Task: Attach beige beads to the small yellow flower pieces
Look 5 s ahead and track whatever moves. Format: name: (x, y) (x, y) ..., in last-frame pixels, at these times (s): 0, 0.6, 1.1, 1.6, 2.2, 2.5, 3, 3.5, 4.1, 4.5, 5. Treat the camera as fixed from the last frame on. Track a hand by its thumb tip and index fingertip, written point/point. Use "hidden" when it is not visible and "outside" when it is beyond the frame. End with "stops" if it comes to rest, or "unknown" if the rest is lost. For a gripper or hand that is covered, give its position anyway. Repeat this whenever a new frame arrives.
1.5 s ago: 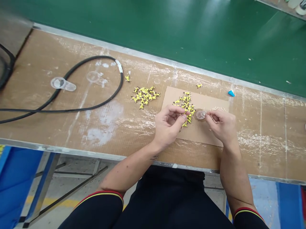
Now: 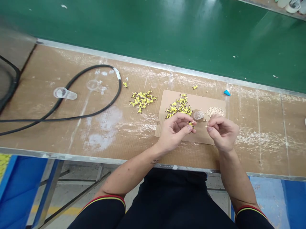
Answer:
yellow and black flower piece: (191, 124) (195, 130) (198, 133) (198, 132) (198, 131) (198, 132) (198, 132) (198, 132) (197, 132) (197, 132) hidden
tiny beige bead: (206, 127) (205, 132) (203, 134) hidden hidden hidden hidden hidden hidden hidden hidden
left hand: (195, 127)/(192, 123) (199, 134)/(192, 130) (200, 133)/(193, 130) (201, 134)/(194, 133) (199, 134)/(197, 134) (197, 133)/(197, 134) (198, 134)/(196, 134) (196, 133)/(198, 136) (195, 133)/(198, 135) (194, 133)/(198, 135) (134, 93)/(136, 92)
right hand: (206, 126)/(207, 129) (206, 131)/(208, 135) (204, 134)/(204, 136) (200, 133)/(201, 135) (198, 132)/(200, 134) (198, 132)/(199, 135) (198, 132)/(200, 135) (199, 134)/(200, 137) (199, 133)/(199, 136) (198, 132)/(200, 136) (218, 120)/(219, 115)

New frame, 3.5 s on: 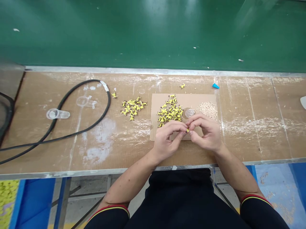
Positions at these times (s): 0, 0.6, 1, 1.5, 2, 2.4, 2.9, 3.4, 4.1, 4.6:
left hand: (187, 132)/(188, 134) (185, 131)/(189, 133) (185, 131)/(189, 133) (123, 101)/(125, 100) (132, 110)/(137, 106) (161, 125)/(162, 123) (158, 121)/(162, 121) (157, 117)/(160, 119) (154, 112)/(156, 114) (155, 113)/(157, 116)
right hand: (190, 131)/(190, 134) (189, 131)/(190, 134) (189, 130)/(190, 134) (208, 115)/(208, 109) (218, 111)/(216, 112) (205, 123)/(202, 125) (204, 125)/(205, 129) (204, 125)/(207, 131) (202, 122)/(202, 125) (202, 122)/(204, 127)

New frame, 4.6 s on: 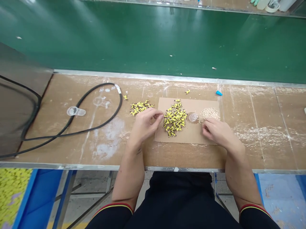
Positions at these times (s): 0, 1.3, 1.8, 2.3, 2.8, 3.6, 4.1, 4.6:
yellow and black flower piece: hidden hidden hidden hidden hidden hidden (183, 128) (190, 131)
tiny beige bead: hidden (195, 136) (198, 133) (199, 118) (197, 118) (203, 120) (199, 130) hidden
left hand: (161, 115)/(163, 118) (193, 137)/(192, 139) (185, 131)/(187, 129) (167, 121)/(166, 125) (166, 120)/(167, 123) (161, 122)/(167, 119) (184, 128)/(183, 127) (190, 132)/(186, 124)
right hand: (205, 127)/(207, 132) (195, 134)/(195, 137) (200, 131)/(199, 135) (201, 117)/(200, 120) (199, 117)/(199, 120) (204, 120)/(205, 123) (201, 129)/(201, 133) (193, 131)/(194, 134)

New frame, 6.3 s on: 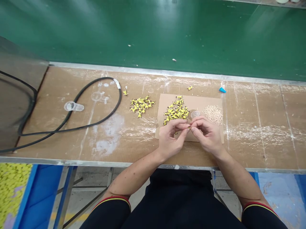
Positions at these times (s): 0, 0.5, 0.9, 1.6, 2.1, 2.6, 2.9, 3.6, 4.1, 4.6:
left hand: (189, 129)/(186, 123) (193, 130)/(186, 121) (154, 107)/(153, 104) (169, 125)/(172, 124) (163, 119)/(166, 120) (165, 122)/(167, 120) (168, 120)/(167, 118) (167, 119)/(167, 121) (187, 132)/(188, 138) (193, 134)/(193, 137)
right hand: (191, 128)/(191, 132) (193, 129)/(191, 131) (214, 116)/(211, 117) (208, 123)/(205, 124) (208, 122)/(207, 125) (210, 123)/(211, 127) (214, 121)/(214, 123) (210, 121)/(207, 122) (201, 130)/(201, 121) (199, 134)/(195, 135)

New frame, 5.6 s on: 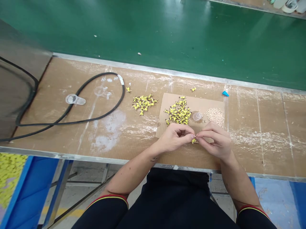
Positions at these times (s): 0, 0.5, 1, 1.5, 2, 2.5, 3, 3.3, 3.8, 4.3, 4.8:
yellow and black flower piece: (194, 141) (185, 122) (184, 123) (187, 126) (193, 130) (194, 131) (193, 131) (194, 131) (194, 132) (194, 132) (162, 107)
tiny beige bead: (196, 137) (205, 119) (200, 118) (202, 118) (197, 130) hidden hidden hidden hidden hidden hidden
left hand: (199, 137)/(194, 141) (185, 122)/(187, 122) (185, 121)/(188, 117) (188, 123)/(190, 120) (194, 129)/(192, 122) (195, 131)/(193, 123) (193, 132)/(194, 124) (192, 132)/(195, 126) (192, 132)/(199, 131) (192, 134)/(192, 125) (159, 107)/(158, 102)
right hand: (196, 137)/(194, 139) (207, 119)/(206, 123) (203, 118)/(202, 121) (203, 118)/(202, 121) (197, 130)/(198, 133) (195, 131)/(196, 134) (195, 130)/(196, 134) (194, 131)/(196, 135) (193, 131)/(196, 135) (195, 132)/(197, 136) (215, 121)/(214, 124)

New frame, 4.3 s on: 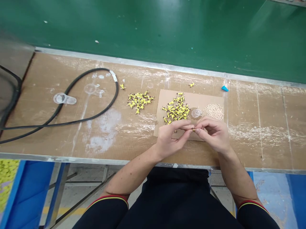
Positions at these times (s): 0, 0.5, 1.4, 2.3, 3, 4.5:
yellow and black flower piece: (193, 130) (159, 104) hidden hidden hidden hidden
left hand: (191, 131)/(191, 123) (156, 105)/(155, 99) (165, 117)/(168, 117) (165, 118)/(167, 120) (165, 119)/(166, 122) (197, 136)/(198, 134)
right hand: (195, 130)/(196, 134) (214, 118)/(214, 121) (206, 118)/(203, 118) (212, 125)/(210, 130) (211, 128)/(212, 131) (199, 137)/(199, 136)

